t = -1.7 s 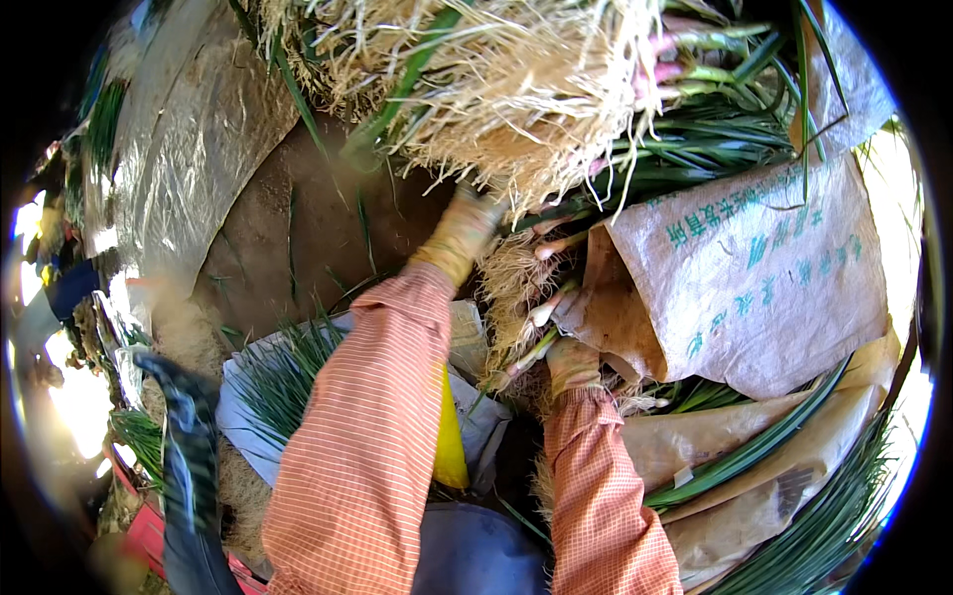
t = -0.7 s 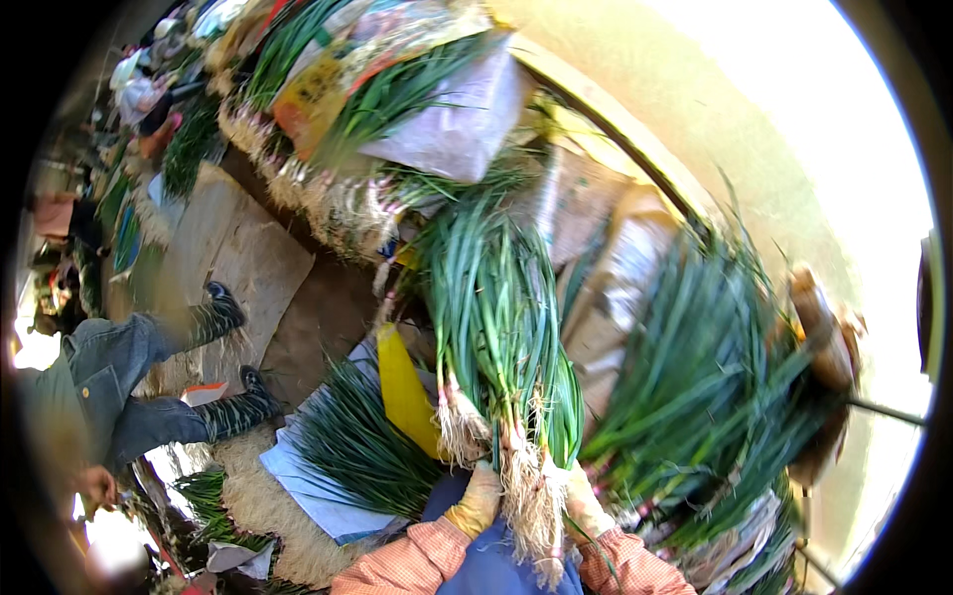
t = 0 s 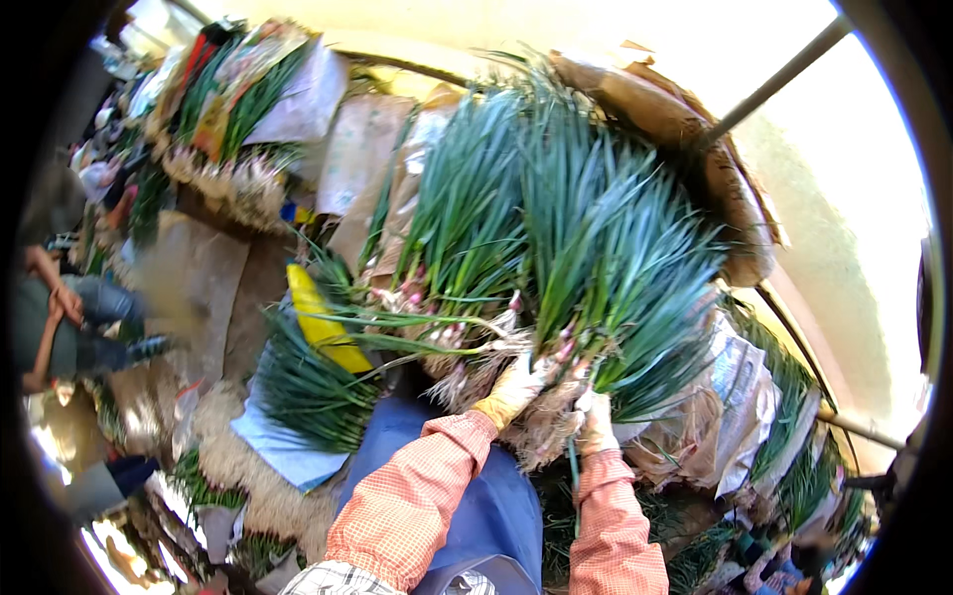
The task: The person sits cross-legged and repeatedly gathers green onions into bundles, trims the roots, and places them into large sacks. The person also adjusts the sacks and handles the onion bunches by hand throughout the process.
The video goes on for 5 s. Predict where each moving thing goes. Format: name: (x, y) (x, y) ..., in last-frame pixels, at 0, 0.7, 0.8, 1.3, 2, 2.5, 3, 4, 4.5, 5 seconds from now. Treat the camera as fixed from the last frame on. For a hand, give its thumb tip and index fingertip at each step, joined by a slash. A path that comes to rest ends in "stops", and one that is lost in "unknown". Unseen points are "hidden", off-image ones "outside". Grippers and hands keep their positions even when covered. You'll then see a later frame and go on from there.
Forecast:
large bunch of green onions: (588, 283) (558, 260) stops
small handful of green onions: (417, 327) (417, 327) (436, 329) (421, 354) (386, 270) (358, 286) (395, 284) (435, 200) (439, 201) (408, 243)
few green onion stalks: hidden hidden hidden (356, 302) (350, 317) (336, 302) (258, 264) (396, 190) (395, 189) (377, 214)
long-leaved green onion sprig: hidden hidden hidden (367, 299) (327, 227) (313, 198) (313, 198) (353, 218) (359, 219) (328, 223)
left hand: (553, 365)/(546, 343) (445, 350)/(444, 348) (438, 350)/(438, 348) (368, 306)/(367, 331) (328, 322)/(355, 328) (312, 327)/(340, 307) (275, 272)/(271, 274) (319, 239)/(313, 222) (337, 260)/(335, 255) (333, 263)/(338, 263)
right hand: (588, 377)/(576, 373) (460, 347)/(454, 301) (450, 336)/(449, 316) (439, 359)/(432, 346) (362, 251)/(366, 253) (329, 262)/(325, 261) (376, 254)/(373, 255) (389, 222)/(396, 226) (387, 223)/(395, 228) (359, 244)/(361, 242)

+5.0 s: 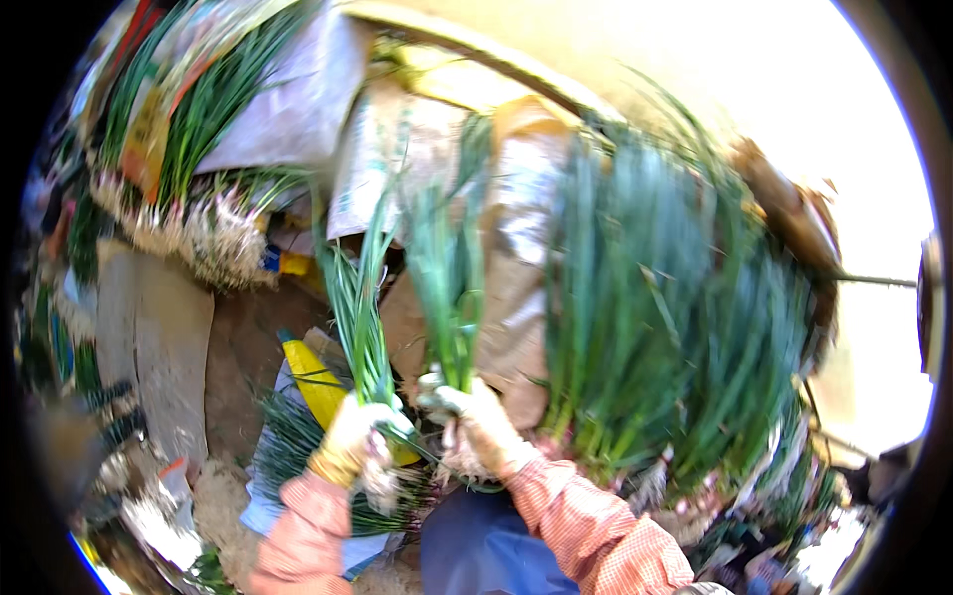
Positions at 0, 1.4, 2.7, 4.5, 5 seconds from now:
small handful of green onions: (451, 320) (679, 412) (701, 419) (703, 386) (703, 386)
few green onion stalks: (451, 327) (699, 434) (706, 432) hidden hidden
long-leaved green onion sprig: (365, 342) (657, 394) hidden hidden hidden
left hand: (390, 409)/(395, 404) (668, 450)/(648, 427) (628, 402)/(623, 408) (571, 511)/(593, 487) (570, 479)/(567, 462)
right hand: (442, 392)/(434, 376) (696, 478)/(694, 453) (698, 465)/(690, 458) (730, 481)/(722, 473) (672, 489)/(673, 477)

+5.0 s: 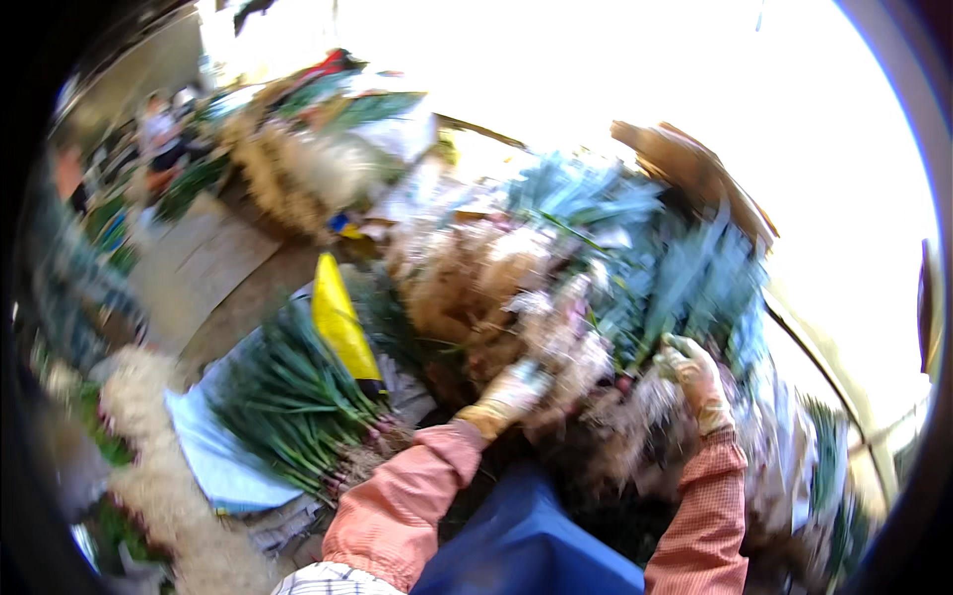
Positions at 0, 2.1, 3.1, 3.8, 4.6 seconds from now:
white woven sack with blue logo: (837, 471) (837, 471) (837, 471) (836, 459) (840, 445)
plain white woven sack: (805, 458) (805, 458) (817, 471) (841, 446) (878, 396)
left hand: (541, 385)/(536, 368) (817, 473)/(820, 463) (818, 450)/(828, 440) (841, 457)/(837, 455) (866, 445)/(863, 439)
right hand: (667, 349)/(663, 339) (820, 514)/(828, 506) (831, 508)/(847, 487) (831, 483)/(832, 481) (796, 518)/(804, 510)

